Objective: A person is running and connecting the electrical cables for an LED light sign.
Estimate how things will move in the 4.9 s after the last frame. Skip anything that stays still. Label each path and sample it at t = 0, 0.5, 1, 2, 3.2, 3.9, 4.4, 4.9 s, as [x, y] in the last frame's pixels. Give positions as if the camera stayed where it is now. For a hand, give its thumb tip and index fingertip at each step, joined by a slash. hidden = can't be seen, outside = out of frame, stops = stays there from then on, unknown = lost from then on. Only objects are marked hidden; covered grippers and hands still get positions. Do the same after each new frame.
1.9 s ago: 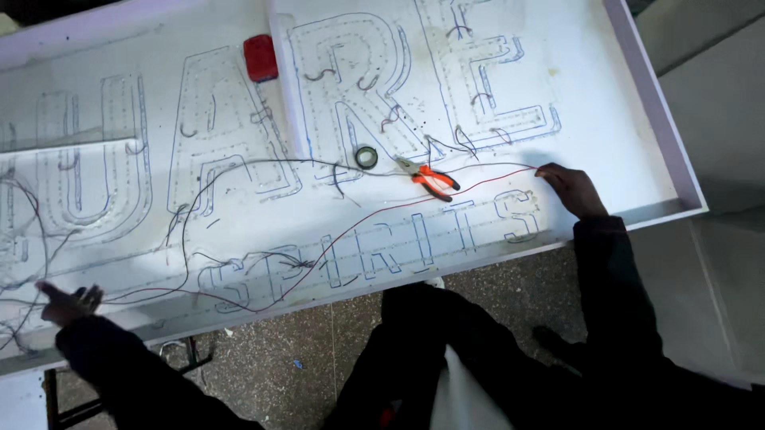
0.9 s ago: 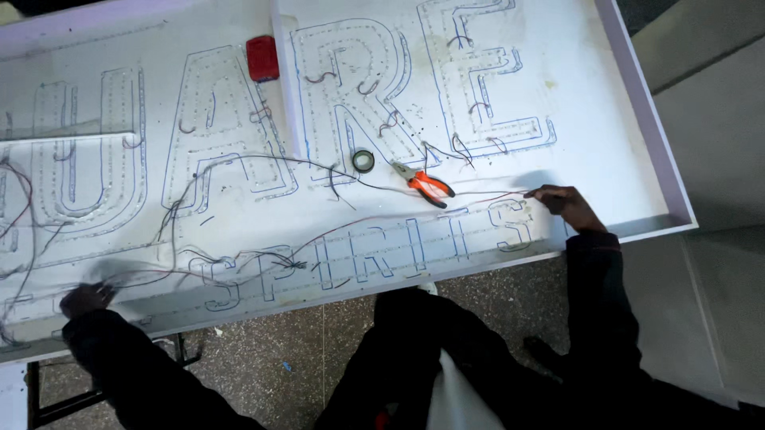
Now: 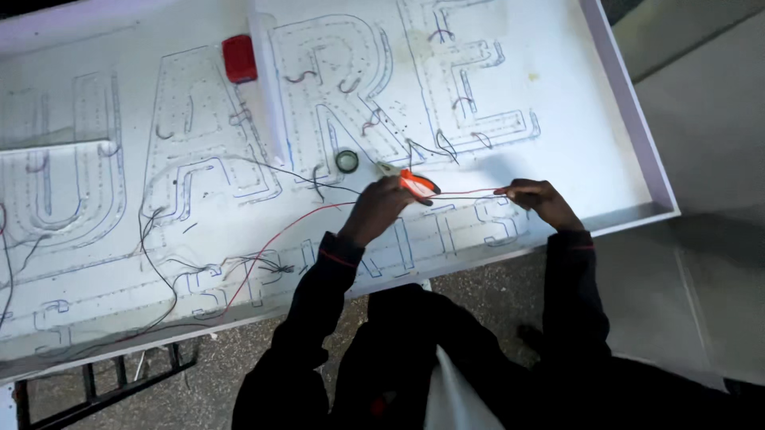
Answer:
orange-handled pliers: [412, 182] [412, 182] [412, 182] [412, 182] [411, 180] [421, 176] [420, 194] [419, 199]
long red wire: [263, 248] [250, 249] [255, 266] [248, 178] [238, 140] [236, 136] [251, 144] [250, 150]
long black wire: [179, 167] [147, 165] [153, 162] [162, 146] [163, 127] [157, 126] stops
left hand: [419, 202]/[417, 198] [350, 215]/[341, 215] [324, 215]/[320, 216] [422, 215]/[414, 201] [394, 181]/[398, 176] [385, 185]/[385, 182] [397, 186]/[399, 185] [395, 198]/[396, 197]
right hand: [506, 193]/[499, 193] [481, 180]/[470, 180] [483, 176]/[473, 177] [430, 198]/[423, 199] [423, 200]/[429, 188] [415, 181]/[418, 192] [419, 204]/[420, 224] [420, 209]/[419, 211]

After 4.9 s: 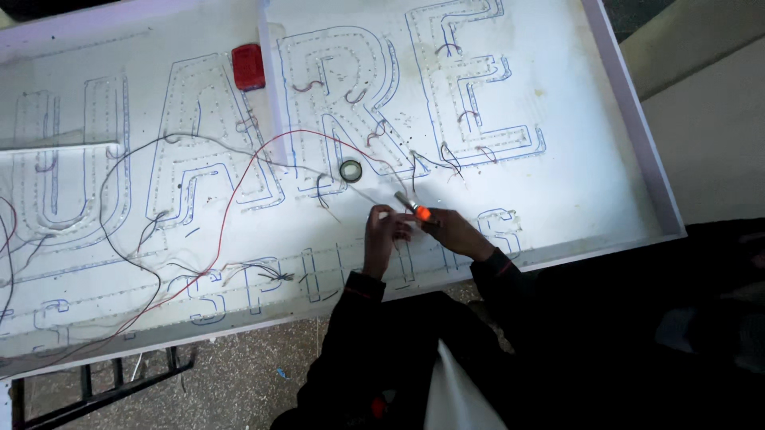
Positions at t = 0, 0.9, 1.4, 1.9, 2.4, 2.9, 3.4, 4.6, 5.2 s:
orange-handled pliers: [420, 213] [411, 210] [406, 195] [403, 194] [481, 201] [522, 210] stops
long red wire: [253, 159] [246, 166] [244, 158] [241, 161] [233, 140] [270, 173] [275, 175] [267, 178] [268, 171]
left hand: [396, 210]/[397, 209] [370, 192]/[384, 178] [364, 187]/[368, 169] [364, 191]/[371, 174] [392, 192]/[392, 169] [466, 199]/[475, 184] [458, 193]/[463, 191] [459, 177]/[461, 175] [462, 178]/[462, 175]
right hand: [420, 222]/[419, 224] [400, 221]/[413, 216] [397, 196]/[411, 198] [399, 199]/[407, 198] [475, 210]/[493, 204] [455, 198]/[459, 192] [467, 179]/[467, 188] [467, 182]/[468, 183] [465, 172]/[465, 173]

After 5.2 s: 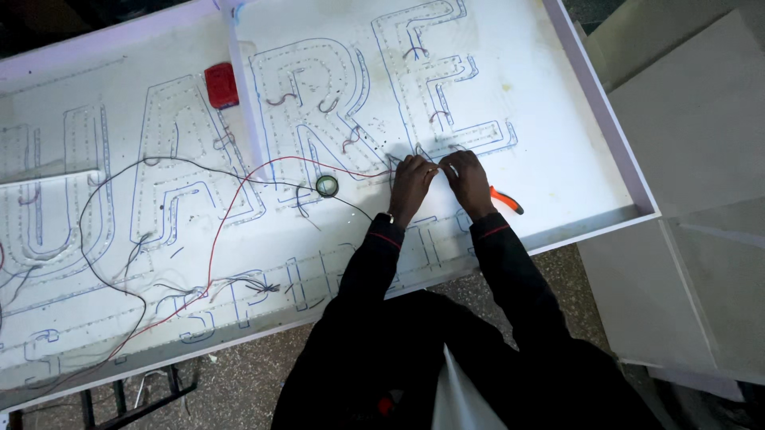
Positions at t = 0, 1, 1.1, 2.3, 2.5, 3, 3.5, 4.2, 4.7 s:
left hand: [439, 172]/[439, 169] [426, 163]/[428, 161] [426, 165]/[429, 162] [425, 168]/[430, 164] [424, 163]/[427, 159] [424, 167]/[428, 160] [421, 170]/[426, 165] [419, 161]/[423, 157] [416, 159]/[419, 156]
right hand: [440, 165]/[440, 166] [433, 164]/[433, 164] [430, 167]/[432, 167] [437, 161]/[436, 160] [438, 160]/[434, 162] [438, 166]/[434, 163] [431, 165]/[426, 164] [437, 144]/[427, 140] [438, 180]/[442, 181]

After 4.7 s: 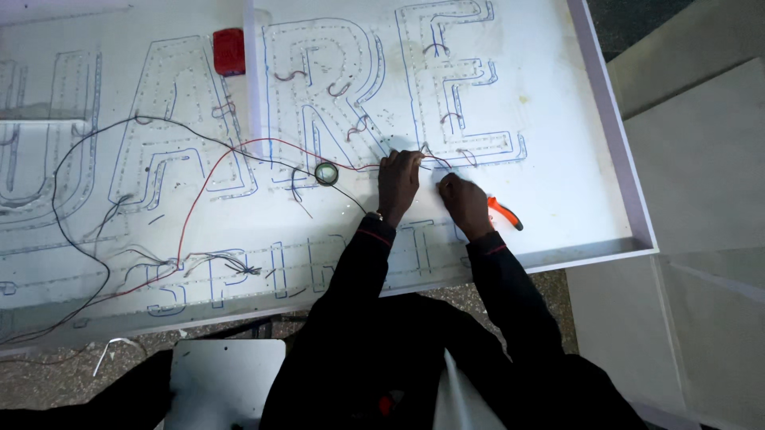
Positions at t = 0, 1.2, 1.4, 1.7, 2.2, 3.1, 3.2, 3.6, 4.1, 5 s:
right hand: [439, 185]/[443, 187] [426, 160]/[425, 157] [424, 165]/[424, 163] [428, 169]/[429, 173] [424, 164]/[425, 160] [439, 163]/[435, 162] [440, 160]/[440, 153] [430, 161]/[430, 168] [434, 177]/[433, 191] [435, 163]/[437, 168]

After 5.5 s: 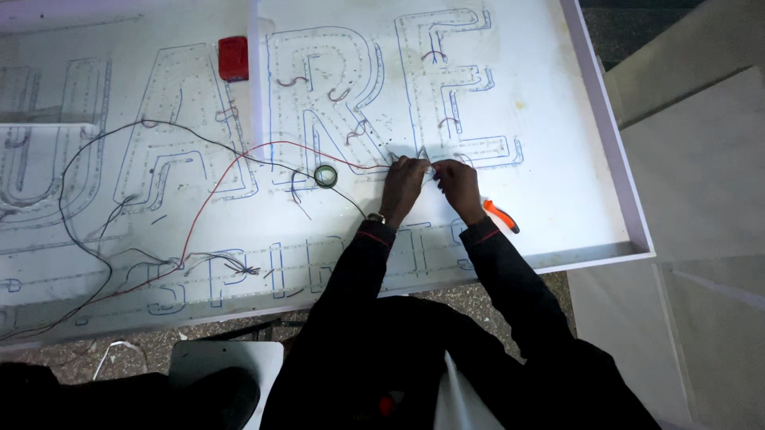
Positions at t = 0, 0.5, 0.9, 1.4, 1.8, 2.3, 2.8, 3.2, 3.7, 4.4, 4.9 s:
long red wire: [239, 155] [238, 158] [242, 157] [237, 157] [239, 156] [239, 157] [241, 158] [241, 157] [244, 158] [245, 157] [251, 169]
left hand: [426, 167]/[430, 165] [424, 170]/[431, 168] [426, 168]/[429, 164] [426, 169]/[429, 167] [428, 169]/[430, 165] [428, 168]/[429, 163] [428, 166]/[431, 165] [430, 168]/[431, 165] [432, 172]/[436, 173] [396, 164]/[410, 156] [352, 170]/[357, 175]
right hand: [436, 165]/[432, 166] [439, 168]/[437, 173] [434, 173]/[432, 163] [437, 168]/[434, 171] [443, 162]/[443, 160] [435, 165]/[433, 168] [444, 165]/[437, 170] [435, 169]/[433, 168] [443, 174]/[436, 175] [448, 173]/[441, 175] [448, 196]/[447, 198]

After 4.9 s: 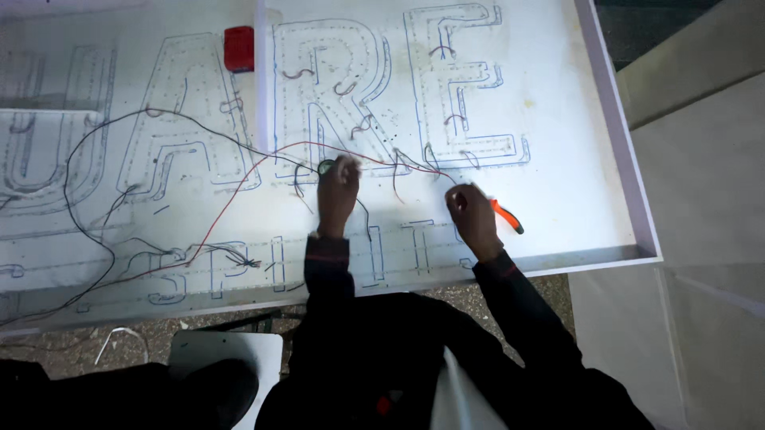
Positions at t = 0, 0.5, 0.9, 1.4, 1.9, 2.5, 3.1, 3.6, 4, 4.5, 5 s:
orange-handled pliers: [501, 213] [482, 208] [494, 188] [439, 201] [446, 191] [452, 180] [444, 180] [436, 182] [432, 190] [424, 188] [422, 180]
long black wire: [145, 110] [142, 111] [143, 119] [137, 124] [138, 118] [144, 128] [142, 123] stops
left hand: [356, 165]/[361, 170] [380, 213]/[376, 212] [409, 194]/[405, 191] [422, 188]/[416, 188] [404, 177]/[409, 176] [399, 177]/[404, 173] [408, 178]/[412, 168] [402, 178]/[406, 165] [409, 181]/[405, 162] [411, 183]/[411, 179] [405, 185]/[405, 179]
right hand: [452, 194]/[451, 195] [477, 223]/[492, 212] [485, 202]/[500, 195] [423, 205]/[433, 204] [427, 196]/[433, 187] [429, 181]/[440, 174] [433, 182]/[435, 179] [430, 189]/[429, 190] [436, 195]/[437, 201] [421, 201]/[425, 193] [413, 195]/[427, 186]

